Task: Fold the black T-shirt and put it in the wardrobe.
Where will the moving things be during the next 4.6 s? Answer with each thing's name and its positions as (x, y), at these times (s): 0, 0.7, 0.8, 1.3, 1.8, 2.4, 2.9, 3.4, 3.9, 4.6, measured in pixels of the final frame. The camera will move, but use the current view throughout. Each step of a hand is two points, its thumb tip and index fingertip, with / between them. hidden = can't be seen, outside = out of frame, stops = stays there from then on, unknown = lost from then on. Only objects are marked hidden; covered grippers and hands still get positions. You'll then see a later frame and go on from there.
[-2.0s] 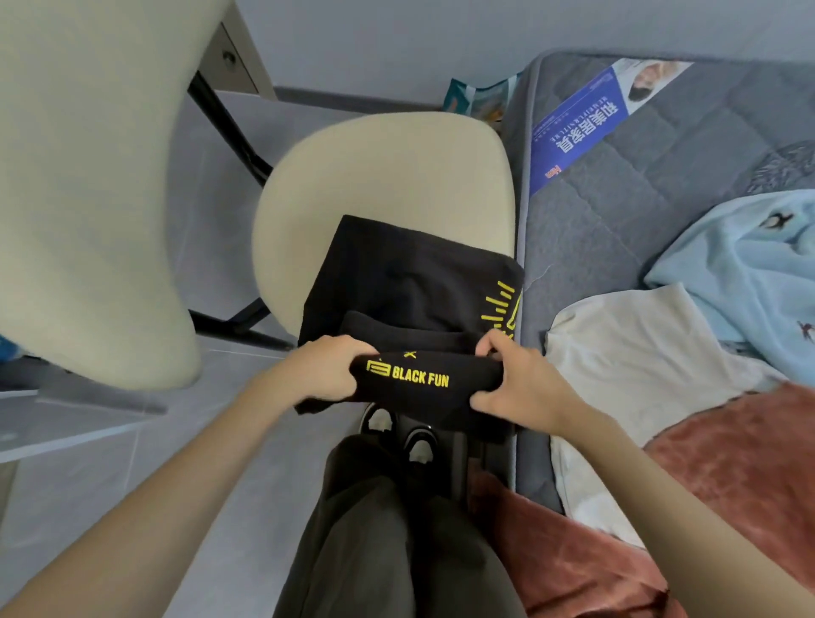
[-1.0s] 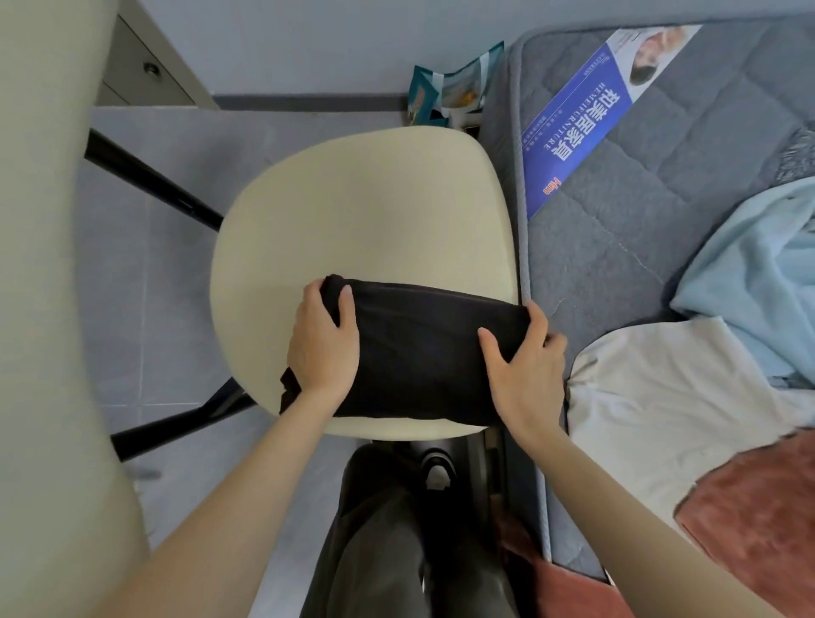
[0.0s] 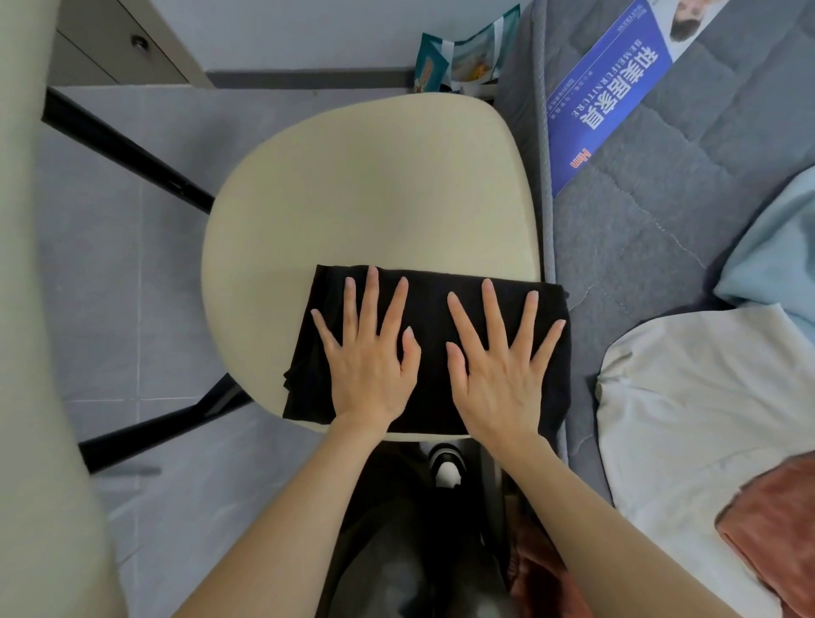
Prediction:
black T-shirt: (430, 350) (434, 353) (434, 358) outside hidden hidden hidden hidden hidden hidden
left hand: (404, 329)/(397, 280) (356, 305)/(316, 280) (355, 307)/(317, 285) (315, 413)/(249, 352) unknown
right hand: (453, 343)/(458, 293) (485, 330)/(558, 289) (484, 330)/(556, 288) (586, 379)/(675, 272) unknown

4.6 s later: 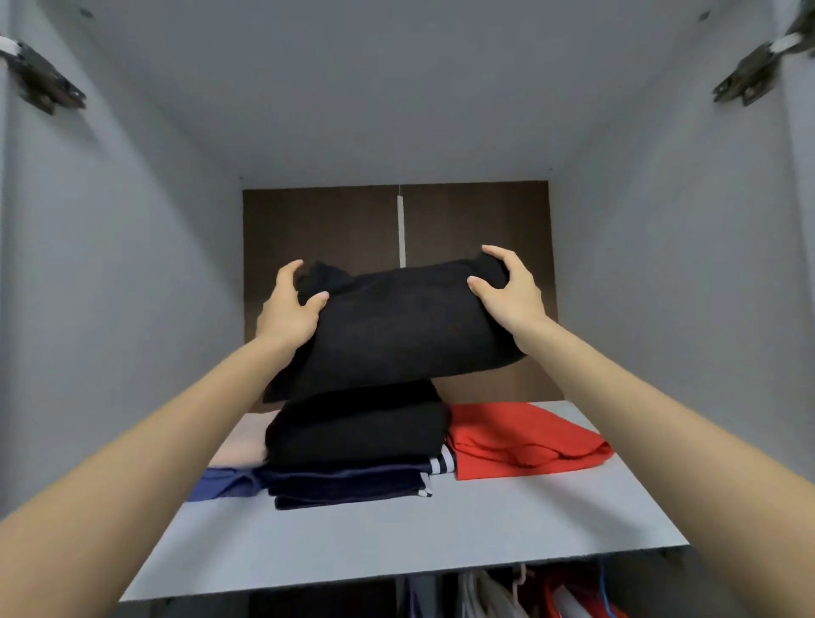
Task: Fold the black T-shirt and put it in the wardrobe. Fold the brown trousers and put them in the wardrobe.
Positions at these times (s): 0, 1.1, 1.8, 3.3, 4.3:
black T-shirt: (401, 326) (614, 417) (602, 408) hidden hidden
left hand: (323, 290)/(298, 258) (560, 375)/(569, 383) (559, 420)/(538, 403) unknown
right hand: (472, 274)/(481, 244) (664, 446)/(628, 390) (614, 454)/(594, 396) unknown

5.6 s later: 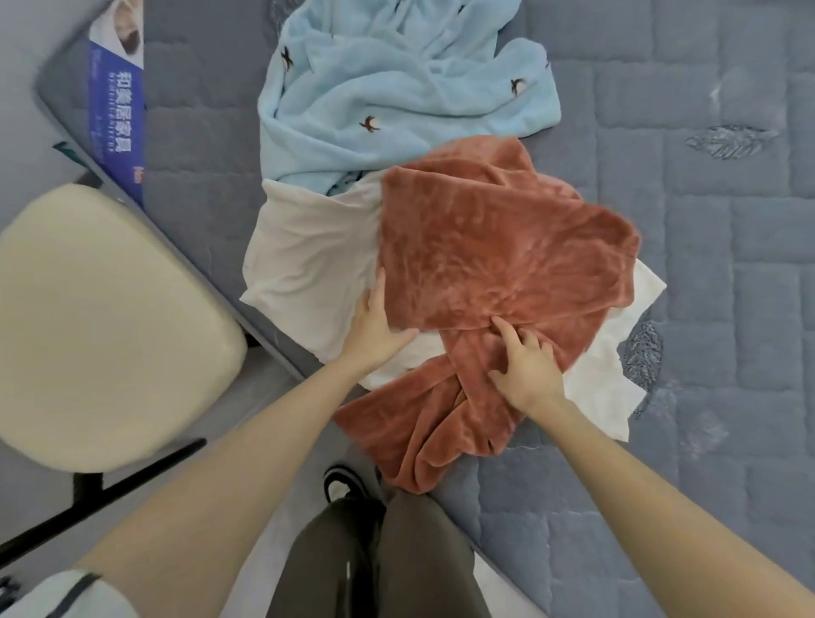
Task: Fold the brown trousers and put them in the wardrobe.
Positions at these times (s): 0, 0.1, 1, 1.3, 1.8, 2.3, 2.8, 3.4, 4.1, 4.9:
brown fleece trousers: (484, 287) (485, 289) (334, 320) (352, 320) (383, 300) (340, 328) (360, 324) (357, 338) (328, 354) outside
left hand: (420, 328)/(386, 266) (431, 293)/(380, 264) (103, 338)/(105, 324) (261, 361)/(241, 325) (386, 344)/(391, 319) (163, 314)/(170, 310) (315, 342)/(327, 334) (444, 301)/(426, 242) (201, 273)/(188, 259) outside
right hand: (490, 369)/(497, 314) (492, 365)/(499, 314) (367, 343)/(362, 354) (425, 348)/(424, 320) (450, 346)/(448, 315) (384, 348)/(392, 300) (448, 278)/(533, 253) (451, 343)/(418, 335) (397, 309)/(423, 307) outside

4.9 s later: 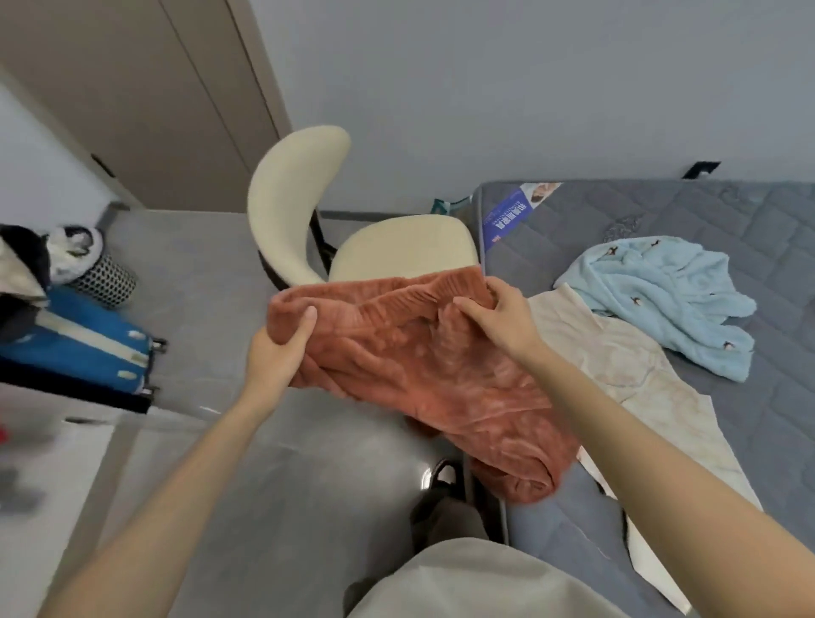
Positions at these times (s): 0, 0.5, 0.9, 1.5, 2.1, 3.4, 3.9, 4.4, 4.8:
brown fleece trousers: (427, 363) (73, 551) outside outside outside (232, 517) (387, 261) (406, 162) (399, 162)
left hand: (309, 302)/(306, 319) outside outside outside outside (123, 369)/(125, 295) (356, 125)/(353, 98) (394, 46)/(376, 34) (392, 81)/(379, 73)
right hand: (455, 298)/(462, 292) (135, 306)/(150, 287) outside outside outside (324, 308)/(294, 301) (460, 121)/(434, 109) (460, 61)/(450, 51) (454, 81)/(441, 75)

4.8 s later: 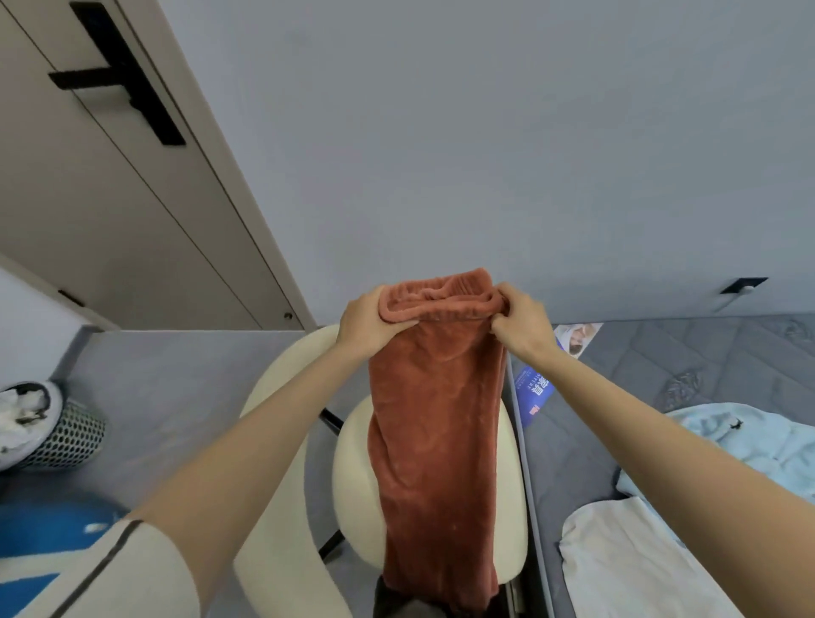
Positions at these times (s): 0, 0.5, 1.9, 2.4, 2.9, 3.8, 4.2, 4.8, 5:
brown fleece trousers: (437, 433) (432, 440) (438, 449) (436, 454) (433, 454) (431, 435) (427, 463) (430, 471) (430, 469)
left hand: (421, 319)/(401, 300) (422, 360)/(422, 358) (399, 395)/(376, 371) (425, 405)/(419, 385) (416, 397)/(411, 361) (394, 384)/(404, 369) (387, 466)/(402, 441) (422, 445)/(414, 415) (408, 434)/(413, 412)
right hand: (504, 320)/(485, 307) (468, 346)/(467, 362) (476, 397)/(488, 374) (449, 406)/(449, 384) (458, 396)/(461, 369) (477, 386)/(465, 372) (473, 472)/(458, 455) (445, 453)/(445, 424) (444, 443)/(443, 423)

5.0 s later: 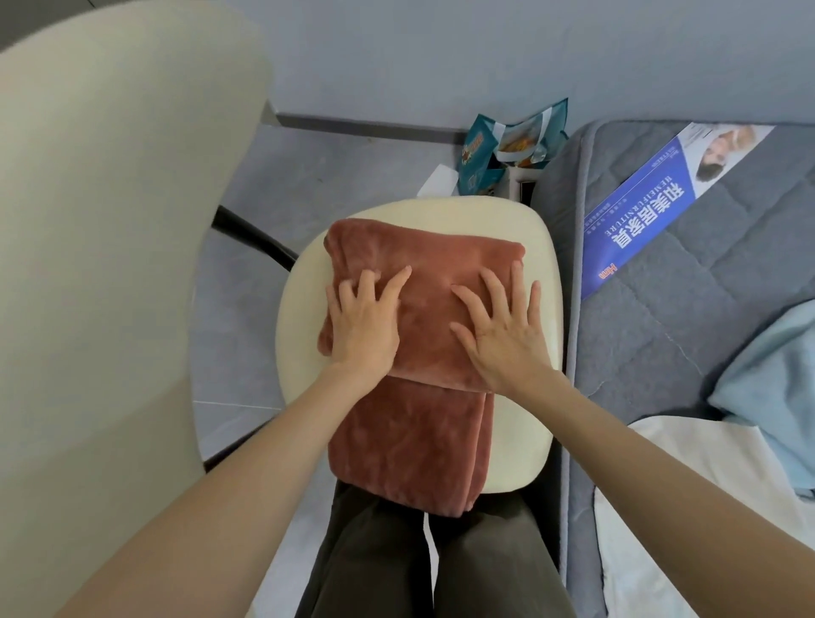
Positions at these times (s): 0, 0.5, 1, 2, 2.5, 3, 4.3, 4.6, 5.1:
brown fleece trousers: (423, 357) (422, 349) (431, 333) (464, 334) (456, 342) (458, 345) (460, 332) (468, 337) (471, 429)
left hand: (391, 298)/(403, 261) (401, 296)/(417, 226) (416, 247)/(417, 197) (439, 376)/(415, 340) (433, 280)/(416, 243) (438, 299)/(385, 306) (433, 301)/(391, 290) (441, 308)/(390, 300) (385, 410)/(335, 363)
right hand: (452, 319)/(454, 284) (446, 304)/(448, 237) (469, 260)/(483, 222) (496, 380)/(495, 345) (474, 298)/(485, 251) (475, 310)/(536, 290) (483, 310)/(540, 300) (498, 315)/(523, 299) (539, 401)/(544, 335)

